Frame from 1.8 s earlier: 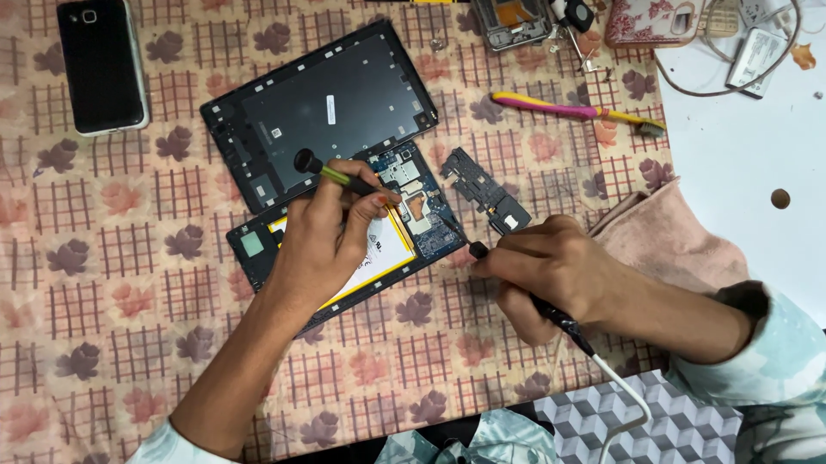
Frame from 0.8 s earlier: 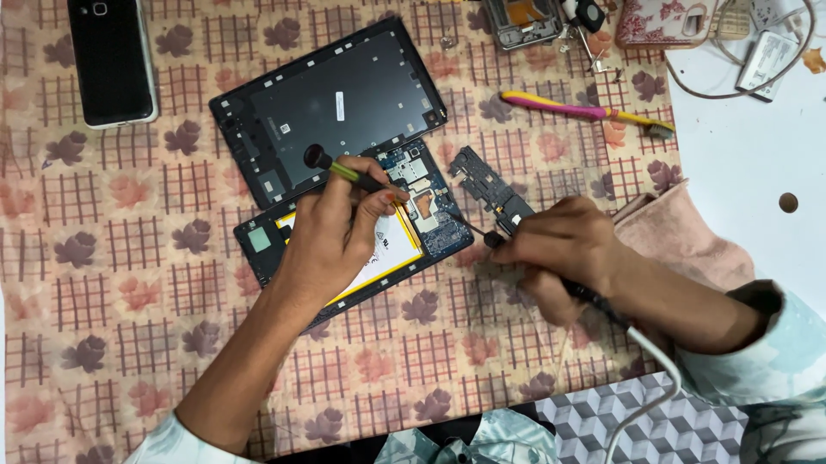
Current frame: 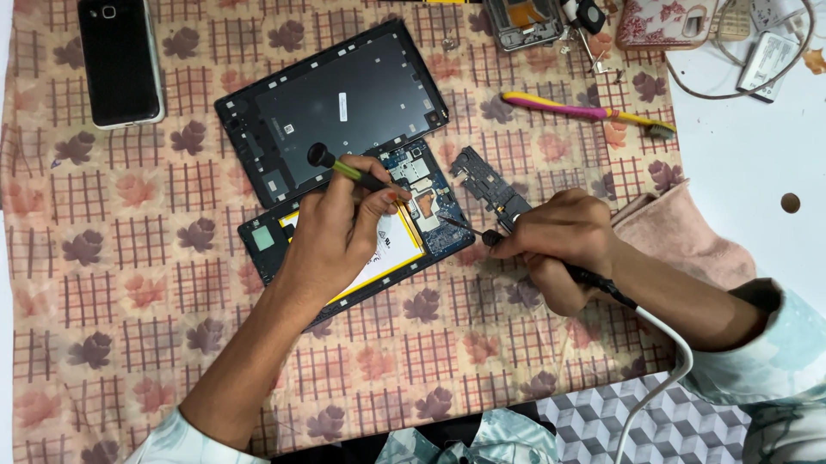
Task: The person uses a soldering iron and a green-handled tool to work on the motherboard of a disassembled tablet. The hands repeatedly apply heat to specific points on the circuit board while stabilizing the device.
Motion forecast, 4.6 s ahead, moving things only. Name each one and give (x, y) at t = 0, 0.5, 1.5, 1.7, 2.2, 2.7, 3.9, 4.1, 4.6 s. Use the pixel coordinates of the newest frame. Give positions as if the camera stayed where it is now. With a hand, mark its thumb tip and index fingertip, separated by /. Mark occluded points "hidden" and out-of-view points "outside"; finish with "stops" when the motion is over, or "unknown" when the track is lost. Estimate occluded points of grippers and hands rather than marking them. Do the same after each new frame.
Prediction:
black soldering iron with white cord: (550, 263) (538, 276) (533, 297) (534, 300) (535, 297) (537, 284) (543, 275) (541, 260) (528, 262)
right hand: (541, 252)/(504, 252) (529, 265)/(495, 257) (524, 285)/(494, 264) (523, 292)/(494, 267) (523, 289)/(497, 267) (530, 278)/(501, 263) (519, 268)/(516, 269) (531, 257)/(505, 256) (517, 261)/(501, 263)

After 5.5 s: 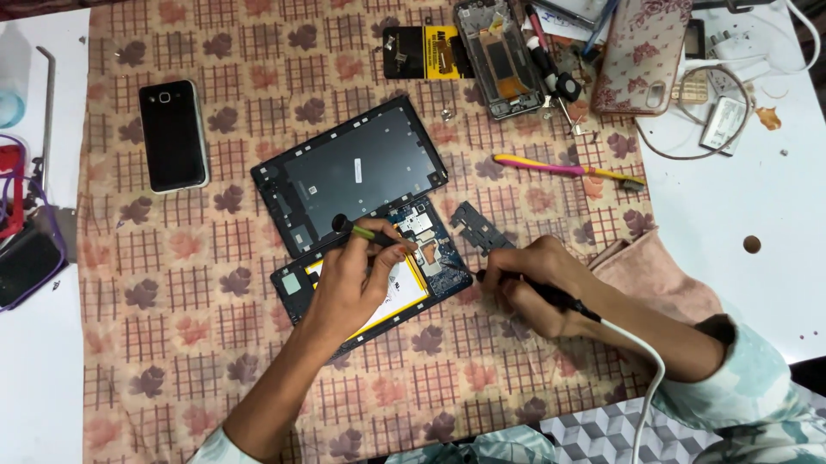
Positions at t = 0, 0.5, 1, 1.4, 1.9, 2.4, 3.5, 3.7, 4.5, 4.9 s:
black soldering iron with white cord: (532, 287) (534, 288) (538, 283) (545, 290) (539, 291) (531, 302) (526, 320) (524, 321) (526, 320) (527, 314)
green-handled screwdriver: (376, 237) (382, 232) (381, 244) (377, 238) (366, 247) (383, 247) (367, 249) stops
opened tablet with exposed motherboard and battery: (373, 276) (373, 276) (373, 295) stops
left hand: (399, 244)/(392, 233) (401, 245)/(394, 231) (401, 257)/(399, 248) (396, 252)/(397, 242) (409, 268)/(373, 248) (418, 271)/(385, 257) (417, 267)/(376, 249) (411, 268)/(376, 250) (398, 263)/(372, 248) (396, 257)/(377, 248)
right hand: (524, 286)/(506, 297) (519, 282)/(496, 291) (525, 280)/(503, 287) (536, 288)/(507, 288) (529, 290)/(502, 286) (523, 296)/(497, 293) (515, 316)/(501, 310) (510, 317)/(502, 315) (513, 313)/(490, 309) (518, 306)/(495, 303)

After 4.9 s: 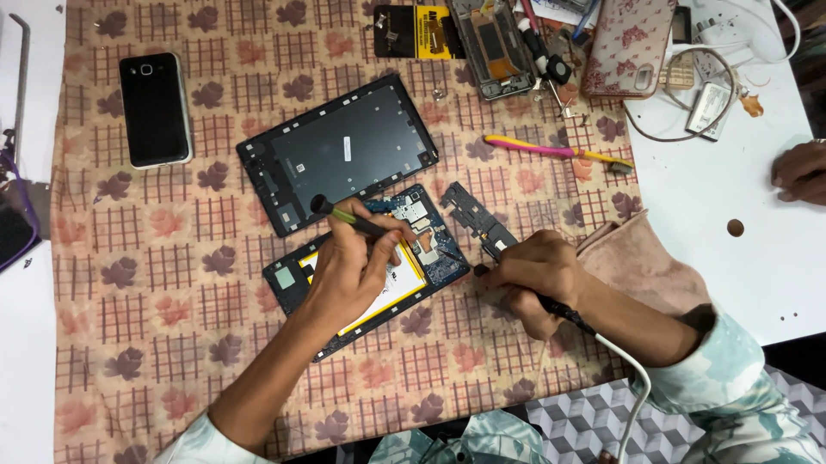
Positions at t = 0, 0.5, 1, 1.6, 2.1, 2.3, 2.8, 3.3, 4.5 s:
green-handled screwdriver: (360, 224) (372, 224) (373, 217) (374, 216) (381, 217) (380, 217) (386, 220) (383, 218) (401, 230)
left hand: (388, 232)/(368, 223) (407, 244)/(379, 217) (387, 228)/(385, 215) (386, 222)/(387, 218) (391, 228)/(389, 219) (393, 228)/(387, 215) (396, 229)/(391, 218) (392, 230)/(392, 215) (414, 239)/(401, 229)
right hand: (518, 286)/(493, 282) (515, 289)/(488, 282) (508, 285)/(488, 281) (511, 294)/(491, 287) (509, 301)/(500, 294) stops

